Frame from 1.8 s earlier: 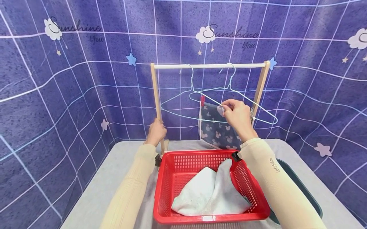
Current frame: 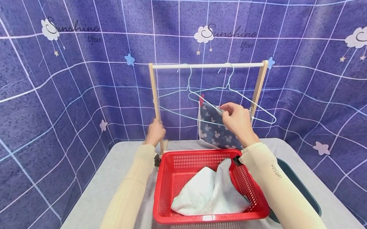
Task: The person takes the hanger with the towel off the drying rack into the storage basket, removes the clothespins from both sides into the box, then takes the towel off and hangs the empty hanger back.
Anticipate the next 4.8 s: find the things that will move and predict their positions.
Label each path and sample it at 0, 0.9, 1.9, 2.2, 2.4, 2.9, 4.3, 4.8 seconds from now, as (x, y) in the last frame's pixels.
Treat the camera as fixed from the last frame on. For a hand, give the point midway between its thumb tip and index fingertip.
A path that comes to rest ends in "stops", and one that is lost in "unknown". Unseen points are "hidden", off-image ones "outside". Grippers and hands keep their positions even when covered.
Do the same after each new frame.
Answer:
right hand: (219, 110) (225, 109) (235, 114) (242, 110) (247, 106) (257, 100) (256, 107) (256, 107)

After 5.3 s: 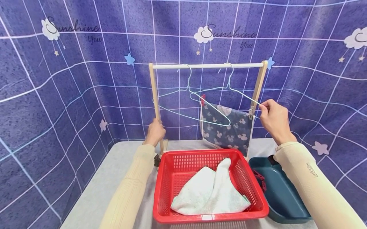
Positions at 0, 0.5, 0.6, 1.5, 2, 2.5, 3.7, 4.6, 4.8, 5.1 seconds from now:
light blue wire hanger: (231, 102) (232, 96) (233, 94) (237, 88) (240, 83) (242, 88) (243, 125) (239, 141) (236, 141) (232, 140)
blue Mickey-patterned towel: (226, 128) (228, 125) (229, 125) (233, 122) (236, 121) (237, 125) (244, 147) (243, 156) stops
gray clothespin: (251, 113) (254, 109) (256, 108) (264, 103) (268, 101) (269, 109) (269, 147) (264, 165) (263, 164) (262, 161)
pink clothespin: (203, 100) (205, 95) (205, 94) (207, 89) (209, 84) (211, 87) (218, 121) (212, 138) (211, 138) (205, 135)
right hand: (258, 106) (262, 101) (263, 100) (273, 93) (278, 92) (280, 100) (277, 142) (272, 160) (270, 161) (270, 158)

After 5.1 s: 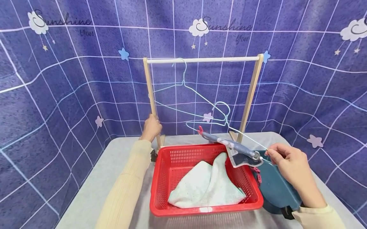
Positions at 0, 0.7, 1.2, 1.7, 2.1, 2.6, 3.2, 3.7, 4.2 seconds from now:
light blue wire hanger: (227, 135) (223, 127) (222, 119) (223, 116) (217, 125) (213, 131) (210, 133) stops
blue Mickey-patterned towel: (237, 151) (226, 146) (223, 142) (216, 148) (210, 164) (209, 169) stops
gray clothespin: (256, 155) (255, 147) (256, 138) (258, 134) (254, 140) (248, 143) (245, 143) stops
pink clothespin: (201, 130) (190, 122) (185, 116) (179, 116) (173, 131) (173, 137) (174, 141) stops
right hand: (264, 153) (264, 143) (267, 133) (270, 128) (265, 132) (256, 136) (252, 136) stops

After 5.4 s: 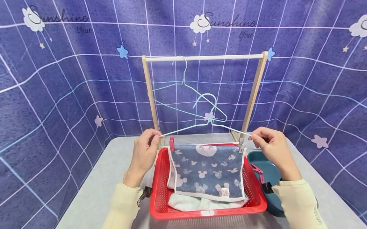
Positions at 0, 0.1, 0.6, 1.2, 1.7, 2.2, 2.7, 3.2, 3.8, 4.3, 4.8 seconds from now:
right hand: (247, 137) (247, 138) (244, 138) (244, 134) (252, 131) (240, 136) (235, 137) (233, 138) (233, 141) stops

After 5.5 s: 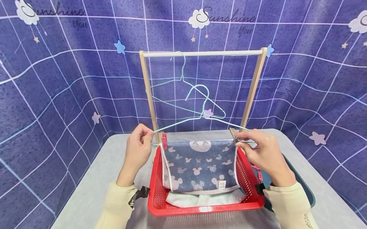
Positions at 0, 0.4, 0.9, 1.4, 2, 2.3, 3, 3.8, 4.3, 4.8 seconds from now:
right hand: (232, 141) (233, 141) (234, 141) (234, 141) (236, 140) (236, 139) (238, 140) (241, 139) stops

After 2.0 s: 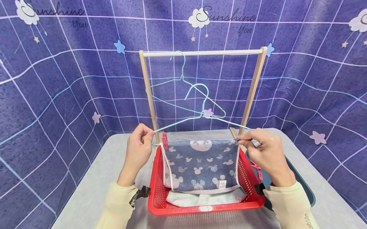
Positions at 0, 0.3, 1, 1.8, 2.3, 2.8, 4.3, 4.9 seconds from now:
gray clothespin: (239, 140) (240, 140) (240, 140) (242, 140) (243, 139) (243, 138) (247, 136) (252, 132)
right hand: (236, 139) (237, 139) (238, 140) (242, 138) (244, 138) (243, 138) (244, 136) (248, 132)

